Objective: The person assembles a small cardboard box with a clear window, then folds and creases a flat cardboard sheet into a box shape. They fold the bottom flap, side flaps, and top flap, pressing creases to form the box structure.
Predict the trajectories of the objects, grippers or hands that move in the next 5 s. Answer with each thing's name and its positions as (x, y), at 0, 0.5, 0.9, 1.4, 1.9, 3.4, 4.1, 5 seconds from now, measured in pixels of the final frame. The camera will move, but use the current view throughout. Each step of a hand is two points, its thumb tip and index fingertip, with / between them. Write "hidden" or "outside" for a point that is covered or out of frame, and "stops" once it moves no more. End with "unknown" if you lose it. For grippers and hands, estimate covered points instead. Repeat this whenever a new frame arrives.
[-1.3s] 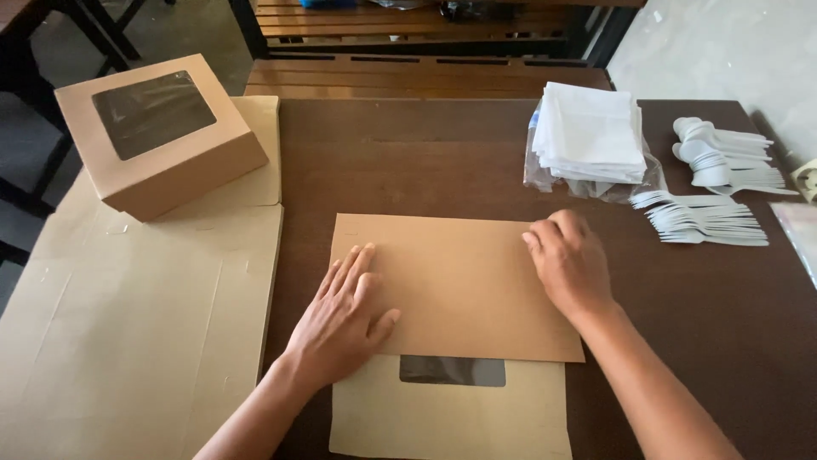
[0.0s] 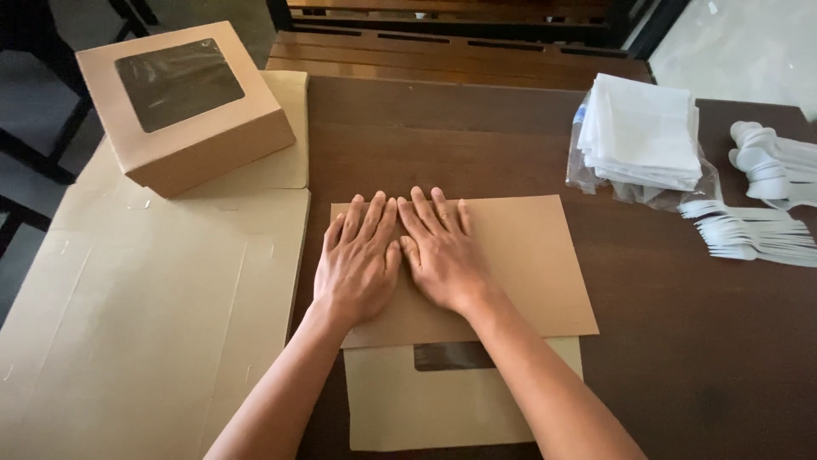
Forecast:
flat brown cardboard box blank with window: (462, 310) (456, 304) (456, 305) (455, 290) (438, 242) (440, 238) stops
left hand: (395, 248)/(391, 206) (406, 244)/(378, 200) (402, 238)/(372, 195) (398, 217)/(362, 176) (423, 306)/(415, 243) (400, 357)/(398, 309) (439, 335)/(437, 327) (420, 330)/(417, 324)
right hand: (405, 241)/(401, 204) (446, 257)/(466, 210) (476, 321)/(495, 263) (449, 411)/(466, 330) (443, 337)/(454, 270) (509, 336)/(502, 305) (500, 334)/(494, 314) (478, 321)/(472, 323)

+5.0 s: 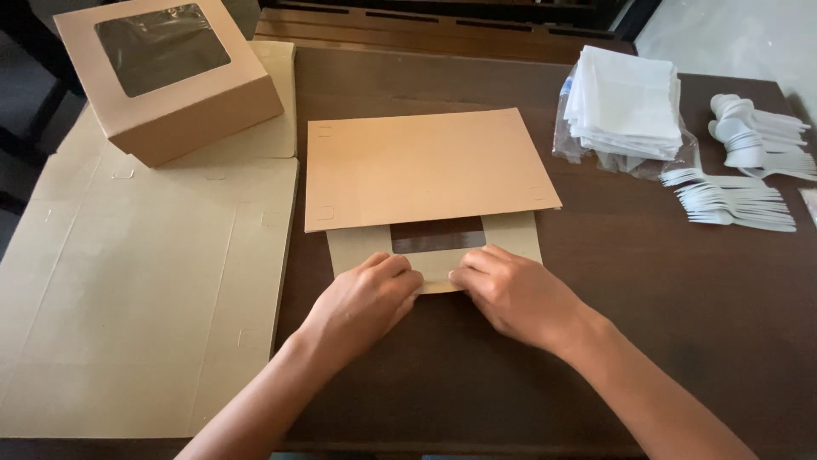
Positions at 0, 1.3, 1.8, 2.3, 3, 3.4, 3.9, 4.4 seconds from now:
left hand: (412, 295)/(409, 290) (413, 267)/(411, 280) (399, 265)/(396, 278) (398, 259)/(393, 268) (395, 266)/(386, 261) (396, 265)/(387, 260) (422, 281)/(425, 269) (448, 324)/(456, 269)
right hand: (468, 285)/(462, 288) (504, 260)/(502, 266) (499, 260)/(499, 265) (489, 248)/(499, 260) (486, 254)/(507, 244) (489, 254)/(508, 241) (487, 252)/(506, 254) (491, 256)/(510, 261)

